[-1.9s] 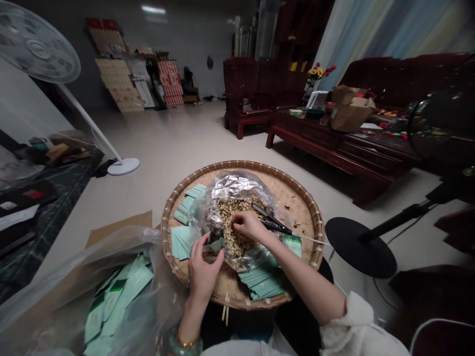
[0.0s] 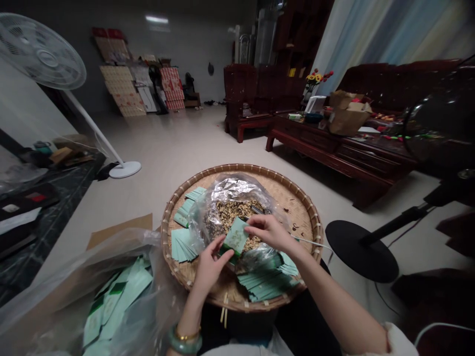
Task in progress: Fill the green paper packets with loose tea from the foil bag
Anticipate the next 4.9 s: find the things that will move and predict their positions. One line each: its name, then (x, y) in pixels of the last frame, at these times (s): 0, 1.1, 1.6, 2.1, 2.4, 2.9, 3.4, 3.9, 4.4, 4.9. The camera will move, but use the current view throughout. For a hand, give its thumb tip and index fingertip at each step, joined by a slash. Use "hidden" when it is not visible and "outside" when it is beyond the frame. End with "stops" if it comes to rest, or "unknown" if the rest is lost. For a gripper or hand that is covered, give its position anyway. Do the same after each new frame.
green paper tea packet: (235, 239) (238, 250) (240, 257) (238, 253) (239, 253) (232, 248) (232, 248) (241, 251) (240, 249) (238, 245)
black handheld heat sealer: (276, 226) (276, 226) (276, 226) (276, 226) (276, 226) (263, 223) (262, 218) (251, 233) (253, 229) (259, 229)
left hand: (233, 249)/(228, 238) (247, 253)/(244, 253) (242, 243)/(242, 246) (234, 242)/(235, 246) (247, 252)/(245, 252) (243, 249)/(240, 247) (242, 247)/(239, 245) (254, 255)/(248, 252) (237, 255)/(237, 268) (234, 253)/(233, 268)
right hand: (243, 229)/(244, 234) (237, 228)/(238, 233) (233, 230)/(244, 237) (235, 233)/(242, 241) (237, 237)/(242, 242) (260, 228)/(256, 221) (262, 225)/(262, 212) (251, 241)/(245, 234) (252, 235)/(247, 232) (256, 233)/(252, 229)

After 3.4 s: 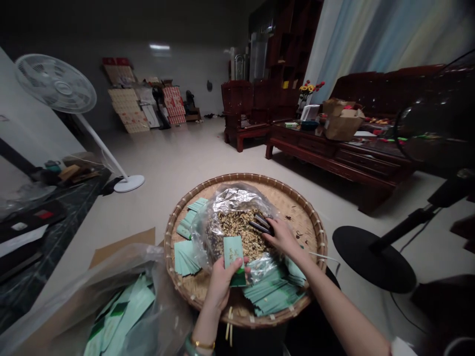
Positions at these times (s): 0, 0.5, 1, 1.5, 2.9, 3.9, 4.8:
green paper tea packet: (235, 259) (244, 262) (243, 259) (241, 256) (246, 263) (293, 260) hidden
black handheld heat sealer: (264, 227) (253, 242) (255, 239) (261, 239) (274, 234) stops
left hand: (244, 258)/(241, 256) (256, 265)/(251, 263) (240, 265)/(241, 280) (237, 264)/(237, 280) (244, 270)/(240, 287) (218, 261)/(214, 252) (227, 264)/(224, 257)
right hand: (265, 234)/(264, 221) (254, 251)/(247, 244) (254, 245)/(249, 242) (258, 243)/(254, 238) (240, 235)/(250, 244) (300, 272)/(291, 258) (299, 266)/(294, 265)

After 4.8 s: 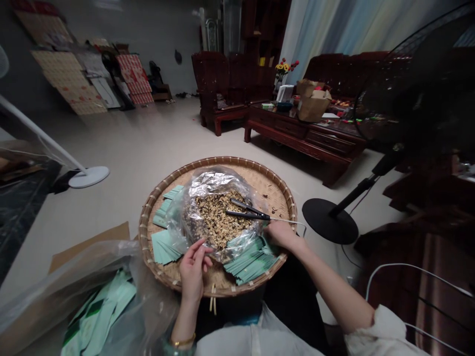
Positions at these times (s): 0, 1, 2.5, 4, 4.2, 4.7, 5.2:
green paper tea packet: hidden (225, 243) (225, 248) (222, 244) (222, 248) (224, 246) (211, 247)
left hand: (206, 247)/(204, 241) (223, 245)/(222, 259) (219, 246)/(224, 256) (209, 247)/(216, 238) (211, 247)/(218, 239) (219, 257)/(218, 236) (211, 252)/(206, 238)
right hand: (273, 238)/(269, 238) (232, 233)/(220, 220) (232, 237)/(225, 228) (226, 244)/(225, 248) (226, 244)/(219, 253) (220, 241)/(228, 255) (227, 222)/(222, 228)

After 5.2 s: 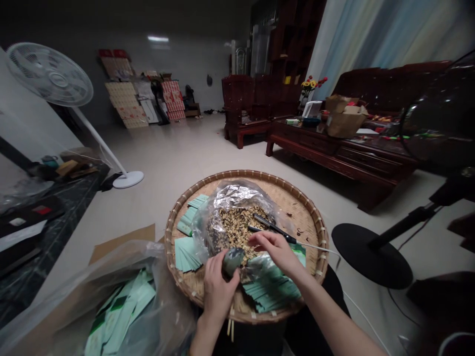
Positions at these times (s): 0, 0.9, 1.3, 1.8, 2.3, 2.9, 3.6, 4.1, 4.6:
green paper tea packet: (232, 262) (224, 260) (224, 260) (223, 260) (226, 257) (243, 245) (241, 243) (240, 244) (231, 243)
left hand: (232, 267)/(228, 251) (228, 267)/(216, 253) (228, 268)/(217, 253) (228, 268)/(217, 253) (228, 264)/(219, 249) (242, 251)/(239, 234) (241, 248)/(237, 232) (241, 248)/(236, 231) (235, 246)/(225, 232)
right hand: (252, 238)/(246, 243) (232, 253)/(226, 239) (238, 247)/(231, 239) (241, 245)/(234, 238) (247, 239)/(245, 233) (260, 233)/(250, 234) (258, 231)/(242, 231) (253, 229)/(236, 222) (256, 241)/(248, 238)

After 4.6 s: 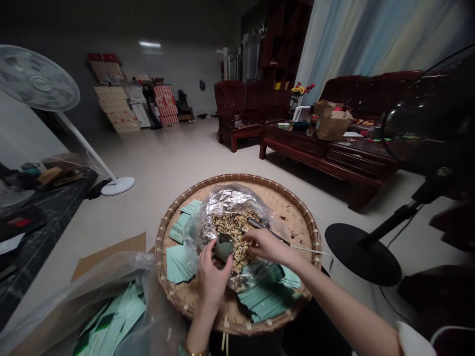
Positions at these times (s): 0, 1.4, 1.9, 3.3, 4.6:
green paper tea packet: (223, 250) (227, 248) (228, 252) (235, 256) (240, 256)
left hand: (228, 254)/(217, 239) (228, 255)/(220, 238) (229, 256)/(222, 239) (234, 268)/(231, 256) (238, 269)/(230, 250)
right hand: (249, 247)/(241, 244) (246, 232)/(240, 230) (238, 246)/(236, 248) (247, 237)/(241, 239) (239, 234)/(239, 241)

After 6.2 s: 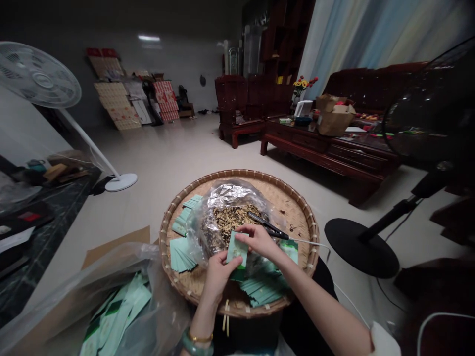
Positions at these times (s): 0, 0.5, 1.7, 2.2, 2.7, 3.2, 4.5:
green paper tea packet: (237, 254) (237, 264) (241, 259) (241, 257) (237, 255) (238, 258) (236, 262)
black handheld heat sealer: (271, 229) (271, 229) (253, 237) (251, 235) (253, 234) (251, 236) (264, 229)
left hand: (244, 258)/(242, 255) (242, 252)/(243, 255) (250, 254)/(248, 255) (242, 248)/(247, 251) (236, 246)/(241, 249) (237, 247)/(242, 250) (234, 242)/(233, 245)
right hand: (234, 237)/(235, 239) (230, 240)/(237, 247) (253, 245)/(247, 235) (251, 242)/(247, 236) (255, 242)/(249, 235) (252, 243)/(248, 237) (239, 243)/(239, 246)

